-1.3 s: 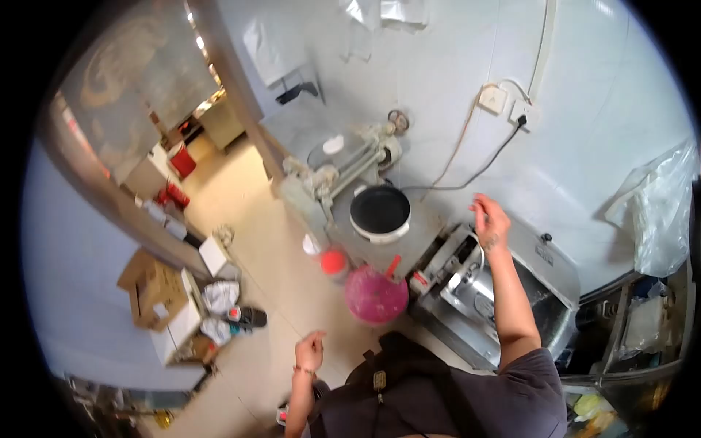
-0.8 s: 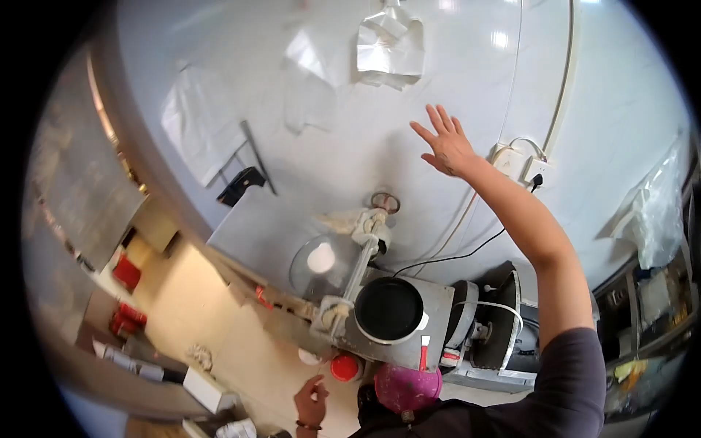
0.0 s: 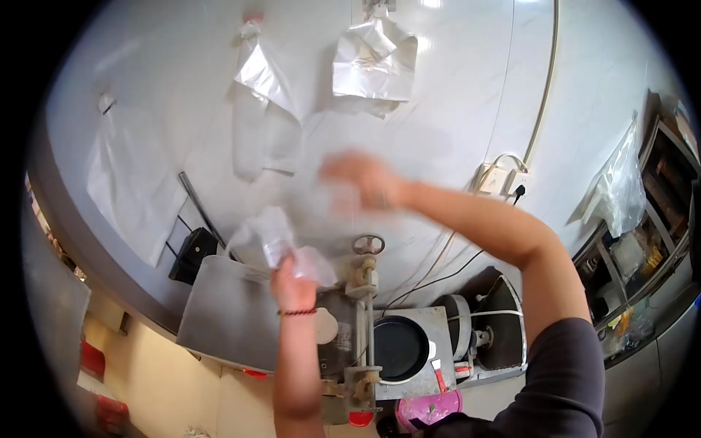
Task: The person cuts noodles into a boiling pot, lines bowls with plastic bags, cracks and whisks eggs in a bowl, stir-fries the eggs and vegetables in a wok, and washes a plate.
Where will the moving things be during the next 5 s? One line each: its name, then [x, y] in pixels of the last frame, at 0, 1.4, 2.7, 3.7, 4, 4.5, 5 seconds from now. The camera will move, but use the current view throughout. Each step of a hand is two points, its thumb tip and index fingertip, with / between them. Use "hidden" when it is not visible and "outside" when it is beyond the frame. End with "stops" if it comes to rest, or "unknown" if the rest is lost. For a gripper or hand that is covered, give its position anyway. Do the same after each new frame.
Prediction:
translucent plastic bag: [287, 250] [635, 408] hidden hidden hidden hidden hidden
left hand: [288, 261]/[290, 251] [625, 403]/[623, 405] unknown

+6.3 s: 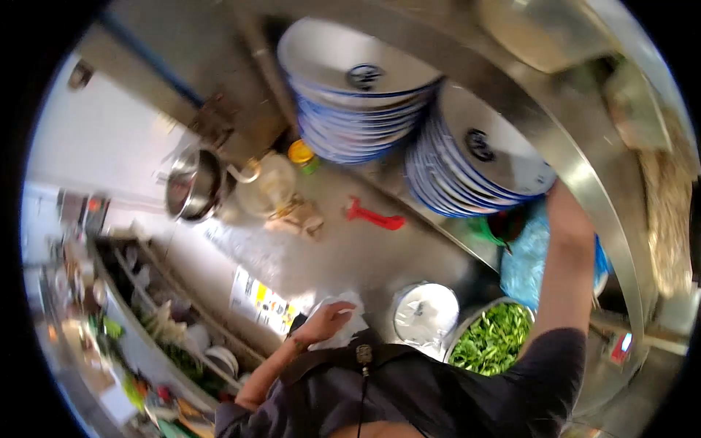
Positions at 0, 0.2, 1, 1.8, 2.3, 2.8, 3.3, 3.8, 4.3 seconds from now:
translucent plastic bag: [340, 318] [334, 326] [302, 337] [227, 307] [227, 299] [251, 316] [278, 279] [285, 283] [300, 272]
white bowl with blue rim: hidden hidden [447, 326] [300, 264] stops
white bowl with blue rim: hidden hidden [455, 321] [303, 262] [373, 265] [380, 257] stops
left hand: [350, 316]/[355, 310] [338, 325]/[345, 323] [309, 348]/[319, 339] [228, 317]/[236, 306] [213, 308]/[225, 291] [229, 298]/[238, 278] [244, 263]/[239, 248] [260, 276]/[269, 261] [268, 241]/[282, 240]
right hand: [539, 136]/[539, 136] [556, 137]/[555, 136] [470, 348]/[473, 340] [327, 279]/[340, 268] [369, 294]/[373, 288] [361, 295]/[367, 294] [343, 306]/[341, 305] [318, 290]/[333, 271] [343, 301]/[343, 295]

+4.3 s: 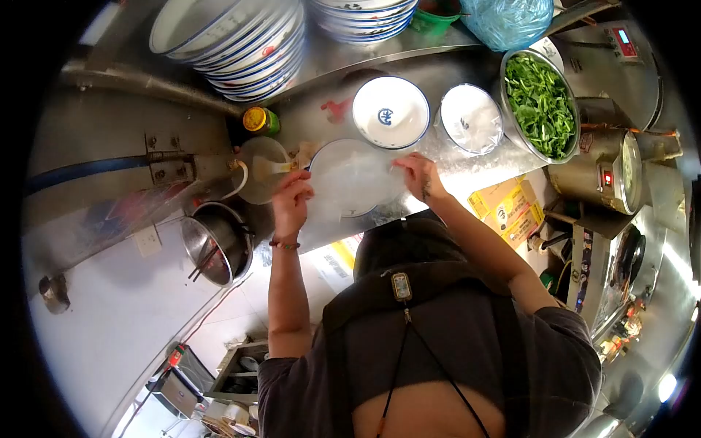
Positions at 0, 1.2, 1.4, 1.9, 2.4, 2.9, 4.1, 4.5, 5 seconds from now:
translucent plastic bag: [350, 184] [352, 202] [350, 199] [348, 197] [349, 200] [351, 200] hidden hidden [357, 194]
translucent plastic bag: hidden hidden hidden hidden hidden hidden [400, 232] [446, 214] [444, 190]
white bowl with blue rim: [348, 177] [352, 200] [350, 197] [349, 196] [349, 198] [351, 198] [357, 194] stops
left hand: [302, 193]/[310, 178] [342, 237]/[333, 220] [332, 229]/[326, 219] [321, 224]/[321, 217] [311, 232]/[302, 220] [320, 196]/[314, 176] [344, 171]/[365, 164] [373, 147]/[388, 149] [405, 172]/[402, 169]
right hand: [405, 168]/[398, 164] [389, 217]/[382, 205] [385, 205]/[384, 192] [352, 204]/[342, 198] [376, 167]/[378, 163] [395, 175]/[390, 178] [449, 184]/[464, 148] [467, 167]/[465, 173] [446, 188]/[452, 192]

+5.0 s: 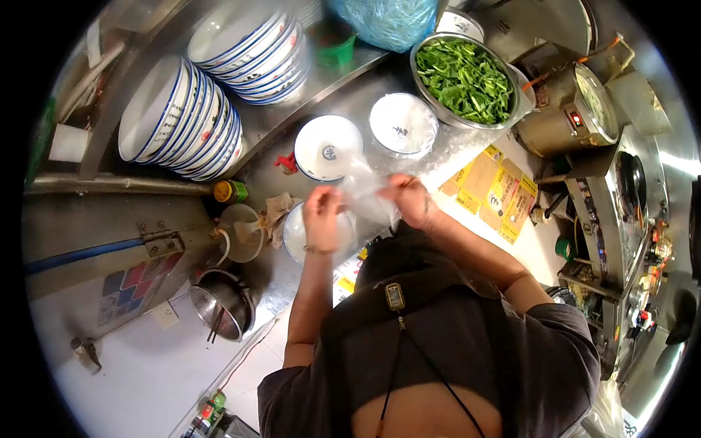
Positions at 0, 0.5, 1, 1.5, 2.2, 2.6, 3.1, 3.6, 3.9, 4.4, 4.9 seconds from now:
translucent plastic bag: [361, 195] [323, 136] [326, 144] [336, 136] [504, 129] hidden hidden hidden hidden hidden hidden
white bowl with blue rim: [329, 148] [329, 148] [326, 148] [333, 141] [504, 129] hidden hidden hidden hidden hidden hidden
left hand: [340, 194]/[338, 192] [285, 155]/[289, 142] [305, 177]/[304, 168] [299, 156]/[294, 140] [517, 100]/[515, 93] [583, 160]/[580, 155] [561, 123]/[556, 121] [574, 183]/[572, 182] [592, 250]/[591, 251] [587, 302]/[585, 302] [577, 293]/[580, 290]
right hand: [380, 193]/[386, 195] [351, 124]/[338, 114] [353, 162]/[352, 150] [380, 179]/[385, 163] [527, 217]/[526, 213] [563, 234]/[563, 236] [585, 229]/[582, 232] [592, 242]/[589, 243] [595, 280]/[593, 279] [596, 289]/[595, 290] [585, 291]/[583, 290]

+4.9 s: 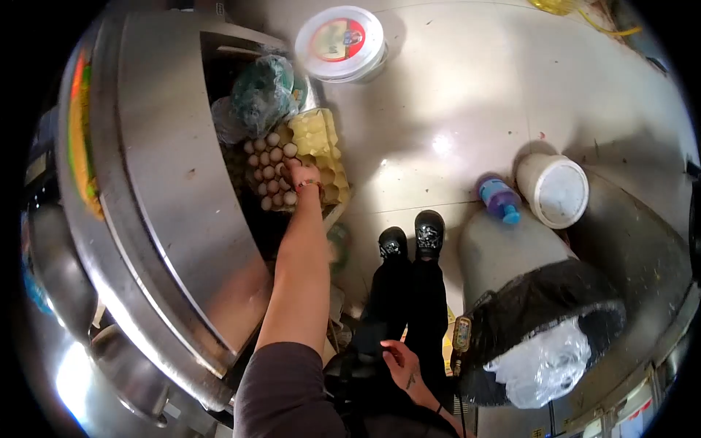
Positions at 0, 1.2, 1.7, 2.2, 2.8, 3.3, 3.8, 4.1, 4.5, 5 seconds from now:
egg: hidden [374, 203] outside hidden [113, 437] hidden hidden hidden hidden hidden
egg: hidden [342, 219] outside [190, 435] outside outside outside outside outside outside
steel mixing bowl: [129, 372] [129, 372] [129, 372] [129, 372] [138, 376] [142, 378] [144, 369] stops
left hand: [312, 166]/[296, 165] [391, 214]/[384, 212] outside [170, 422]/[176, 425] [178, 434]/[184, 434] outside outside outside outside outside
right hand: [385, 353]/[385, 344] [457, 386]/[475, 362] outside unknown

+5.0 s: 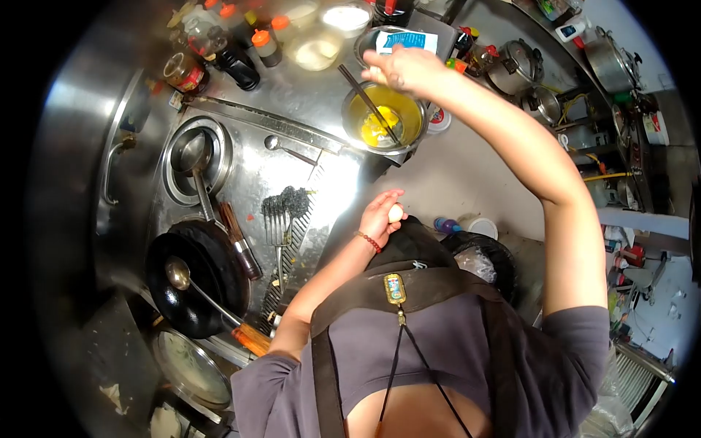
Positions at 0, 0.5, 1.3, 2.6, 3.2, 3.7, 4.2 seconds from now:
egg: [378, 72] [474, 166] hidden hidden hidden hidden hidden
egg: [395, 212] [403, 208] [423, 135] hidden hidden hidden hidden
steel mixing bowl: [384, 116] [384, 116] [384, 116] [384, 116] [384, 116] [387, 115] [355, 136]
pair of dark chopsticks: [369, 105] [369, 105] [369, 105] [369, 105] [369, 105] [403, 121] [372, 158]
left hand: [395, 195]/[402, 194] [403, 193]/[410, 192] [380, 168]/[374, 157] [344, 214]/[337, 203] [282, 309]/[270, 305] [369, 175]/[359, 169] [340, 179]/[328, 168]
right hand: [365, 74]/[372, 63] [476, 157]/[474, 153] [420, 138]/[430, 120] [472, 233]/[474, 227] [322, 105]/[344, 75] [397, 99]/[408, 97] [393, 128]/[399, 132]

